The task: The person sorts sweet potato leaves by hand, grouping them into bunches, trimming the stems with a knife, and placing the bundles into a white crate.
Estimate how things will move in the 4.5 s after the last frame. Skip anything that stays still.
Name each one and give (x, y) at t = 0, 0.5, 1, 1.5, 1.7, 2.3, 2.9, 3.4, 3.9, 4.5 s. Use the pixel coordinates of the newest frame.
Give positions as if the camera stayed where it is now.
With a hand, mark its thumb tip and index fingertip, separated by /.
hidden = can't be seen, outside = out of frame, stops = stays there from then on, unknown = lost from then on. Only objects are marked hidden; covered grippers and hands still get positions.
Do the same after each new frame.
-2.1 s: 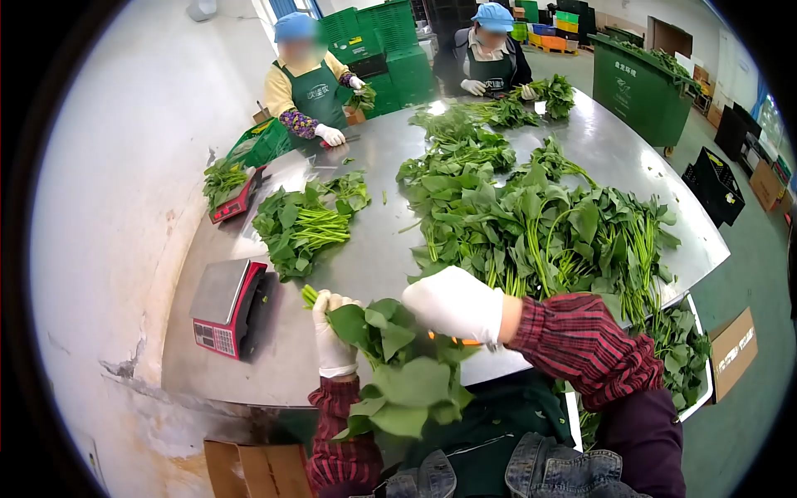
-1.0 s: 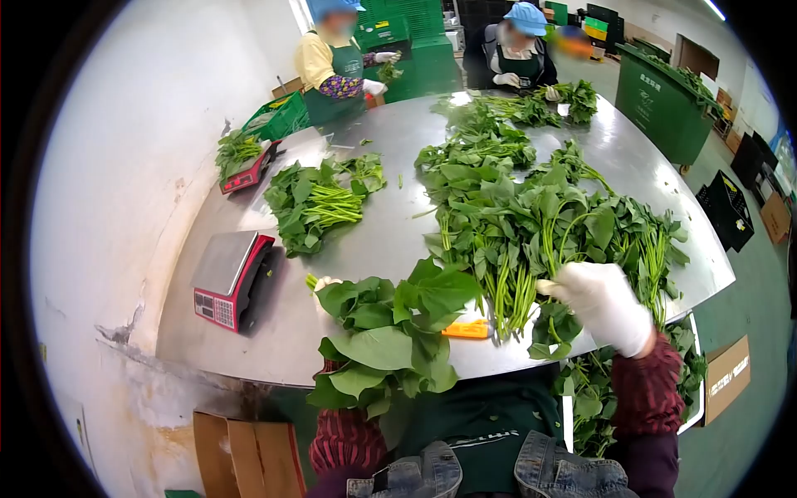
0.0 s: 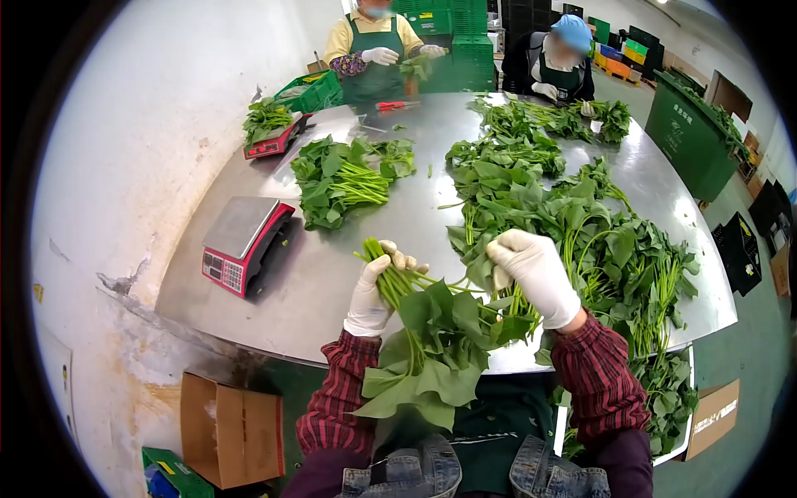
large bunch of sweet potato leaves: (423, 334) (424, 349) (362, 301) (382, 310) (344, 306) (388, 299) (417, 295) (412, 295) (333, 242) (287, 244)
single leafy sprig: (488, 276) (519, 250) (680, 293) hidden hidden hidden hidden hidden hidden hidden
left hand: (386, 258)/(391, 248) (428, 272)/(433, 258) (433, 295)/(446, 271) (465, 336)/(479, 326) (437, 319)/(440, 316) (474, 338)/(492, 326) (472, 331)/(500, 329) (460, 329)/(463, 324) (282, 220)/(287, 206) (250, 249)/(266, 227)
right hand: (489, 251)/(488, 261) (543, 219)/(537, 233) (688, 277)/(685, 274) (503, 355)/(512, 353) (558, 357)/(581, 356) (475, 348)/(481, 349) (700, 378)/(709, 382) (648, 356)/(650, 364) (635, 353)/(636, 360) (627, 353)/(624, 357)

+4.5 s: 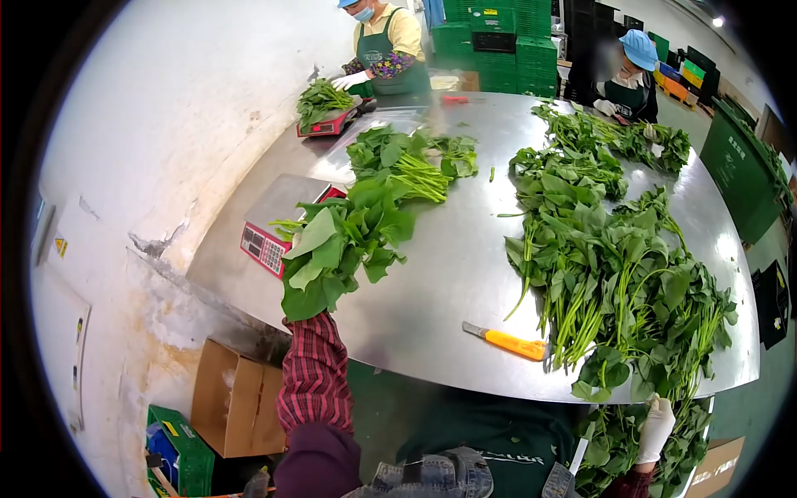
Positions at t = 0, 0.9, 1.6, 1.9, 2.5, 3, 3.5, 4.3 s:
large bunch of sweet potato leaves: (342, 243) (386, 184) (377, 189) (393, 167) (420, 188) stops
orange utility knife: (511, 342) (511, 342) (511, 342) (511, 342) (511, 342) (513, 345) (430, 325) (430, 325)
branching sweet potato vine: hidden hidden hidden hidden (633, 301) (633, 288) (679, 294) (679, 300)
left hand: (298, 240)/(318, 218) (408, 228)/(427, 215) (403, 219)/(410, 204) (409, 192)/(413, 180) (421, 206)/(432, 197) (512, 354)/(532, 340) (497, 344)/(515, 326) (659, 352)/(663, 339)
right hand: (658, 398)/(654, 400) (557, 377)/(556, 381) (556, 375)/(555, 381) (557, 377)/(555, 380) (551, 374)/(555, 382) (627, 336)/(627, 337) (703, 332)/(694, 335) (665, 365)/(668, 359)

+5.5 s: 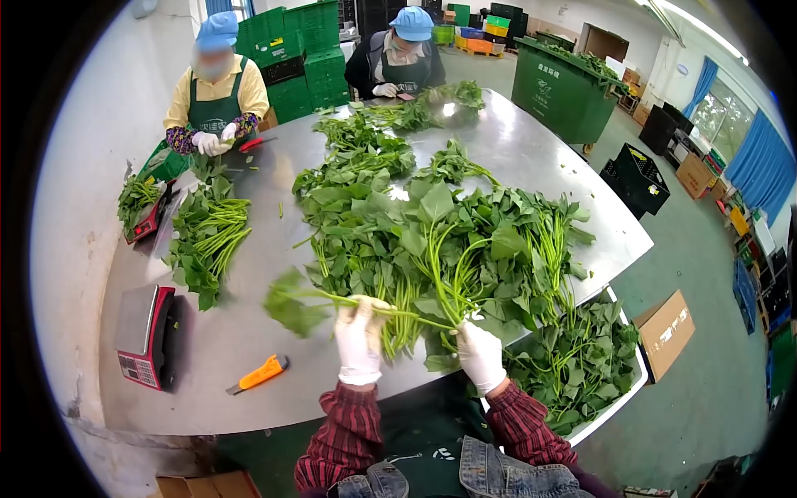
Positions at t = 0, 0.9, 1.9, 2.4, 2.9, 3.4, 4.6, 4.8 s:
branching sweet potato vine: (438, 271) (451, 265) (442, 253) (515, 218) (408, 317) (419, 340) hidden hidden
long-stemmed bunch of sweet potato leaves: (330, 303) (300, 299) (366, 221) (317, 223) (355, 261) (364, 272) (250, 317) (235, 317)
left hand: (365, 298)/(368, 299) (346, 324)/(349, 314) (396, 265)/(394, 255) (314, 247)/(314, 240) (395, 313)/(418, 307) (409, 329)/(414, 327) (275, 336)/(285, 331) (266, 341)/(275, 328)
right hand: (459, 333)/(460, 336) (474, 330)/(500, 325) (465, 308)/(465, 317) (536, 294)/(517, 309) (438, 351)/(426, 376) (401, 367)/(419, 361) (373, 325)/(394, 333) (363, 276)/(371, 279)

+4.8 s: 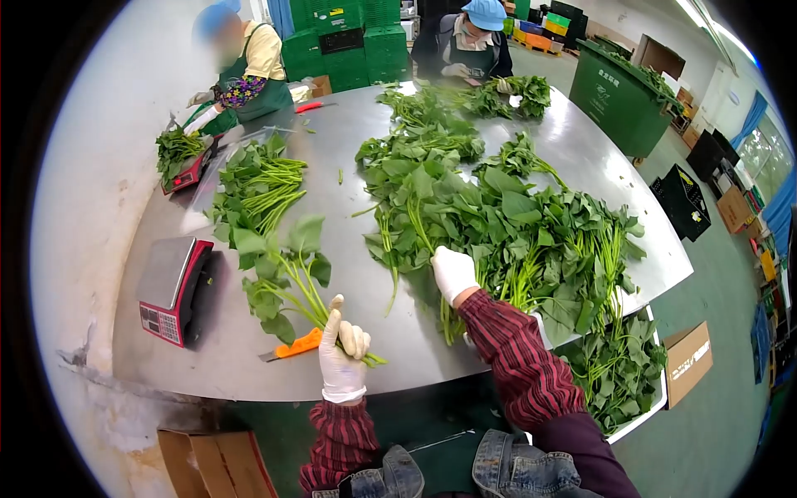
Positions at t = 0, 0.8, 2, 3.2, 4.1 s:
long-stemmed bunch of sweet potato leaves: (296, 284) (407, 237) (454, 287) (329, 298) (370, 284)
handful of leafy stems: hidden hidden hidden (558, 221) (520, 228)
left hand: (330, 313)/(342, 300) (446, 280)/(444, 278) (452, 361)/(462, 351) (374, 320)/(384, 314) (440, 324)/(445, 318)
right hand: (432, 256)/(439, 260) (458, 308)/(466, 300) (491, 270)/(494, 278) (578, 276)/(574, 272) (517, 304)/(524, 308)

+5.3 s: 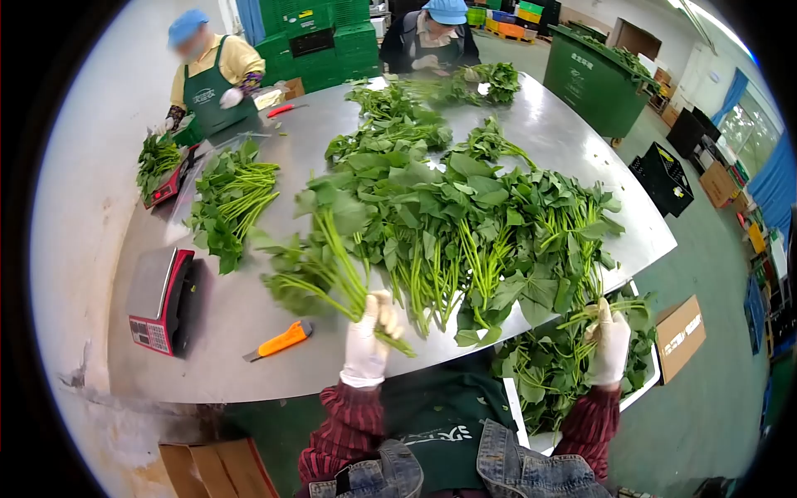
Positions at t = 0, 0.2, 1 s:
long-stemmed bunch of sweet potato leaves: (330, 271) (315, 266) (337, 265)
left hand: (368, 297)/(385, 297) (358, 296)/(370, 291) (384, 298)/(390, 291)
right hand: (603, 305)/(597, 322) (586, 309)/(591, 325) (523, 261)/(516, 268)

